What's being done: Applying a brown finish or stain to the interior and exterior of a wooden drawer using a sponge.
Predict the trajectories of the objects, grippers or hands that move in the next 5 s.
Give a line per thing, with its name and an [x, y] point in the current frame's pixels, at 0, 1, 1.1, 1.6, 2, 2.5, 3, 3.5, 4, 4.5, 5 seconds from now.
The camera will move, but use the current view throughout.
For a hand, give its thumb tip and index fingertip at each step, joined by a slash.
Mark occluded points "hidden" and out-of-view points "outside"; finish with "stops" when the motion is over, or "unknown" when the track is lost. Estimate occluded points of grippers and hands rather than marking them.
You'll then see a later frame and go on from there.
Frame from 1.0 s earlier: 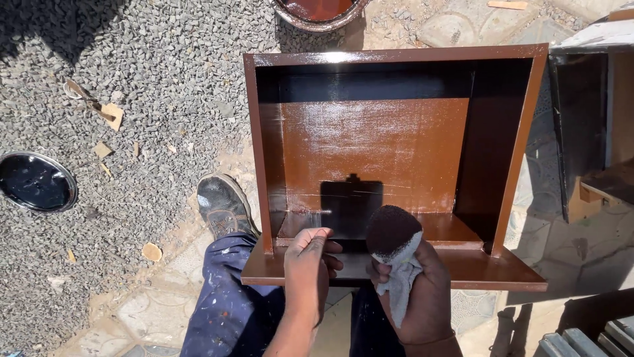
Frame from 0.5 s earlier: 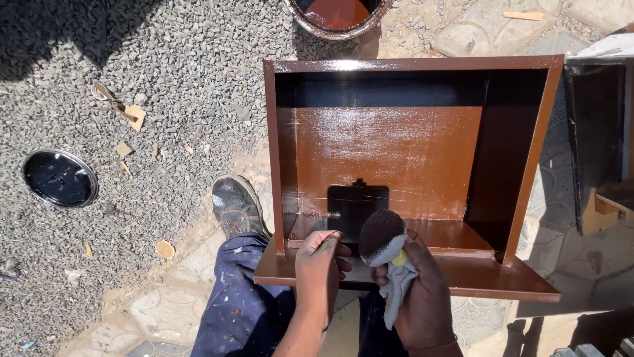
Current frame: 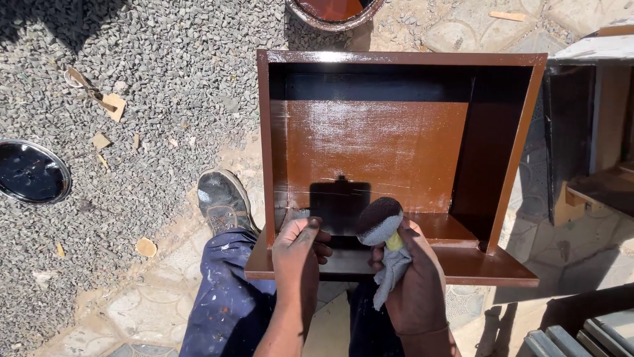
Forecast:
cloth-wrapped sponge pad with brown stain: [385, 234] [424, 227] [434, 228] [439, 248] [481, 247] [513, 233] [497, 241] [487, 228] [505, 235] [521, 179] [542, 123]
left hand: [317, 221]/[321, 220] [357, 214]/[363, 230] [381, 221]/[384, 232] [450, 253]/[455, 227] [504, 256]/[487, 230] [501, 238]/[515, 239] [491, 260]/[486, 260] [482, 253]/[476, 249] [501, 263]/[492, 257] [530, 218]/[528, 209] [518, 149]/[552, 118]
right hand: [402, 228]/[390, 221] [442, 231]/[448, 226] [443, 232]/[451, 228] [443, 254]/[445, 226] [465, 255]/[464, 231] [417, 257]/[412, 242] [350, 272]/[349, 255] [332, 235]/[330, 226] unknown

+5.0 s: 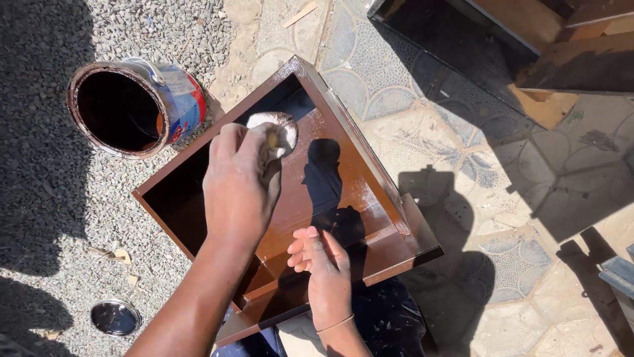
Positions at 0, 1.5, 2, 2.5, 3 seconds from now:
cloth-wrapped sponge pad with brown stain: [271, 137] [204, 173] [151, 96] [162, 97] [150, 110]
left hand: [274, 166]/[270, 130] [138, 233]/[152, 221] [73, 231]/[125, 208] [93, 221]/[133, 200] [79, 211]/[119, 189]
right hand: [315, 229]/[292, 236] [203, 176]/[216, 152] [143, 96]/[152, 82] [162, 94]/[168, 99] [148, 99]/[146, 99]

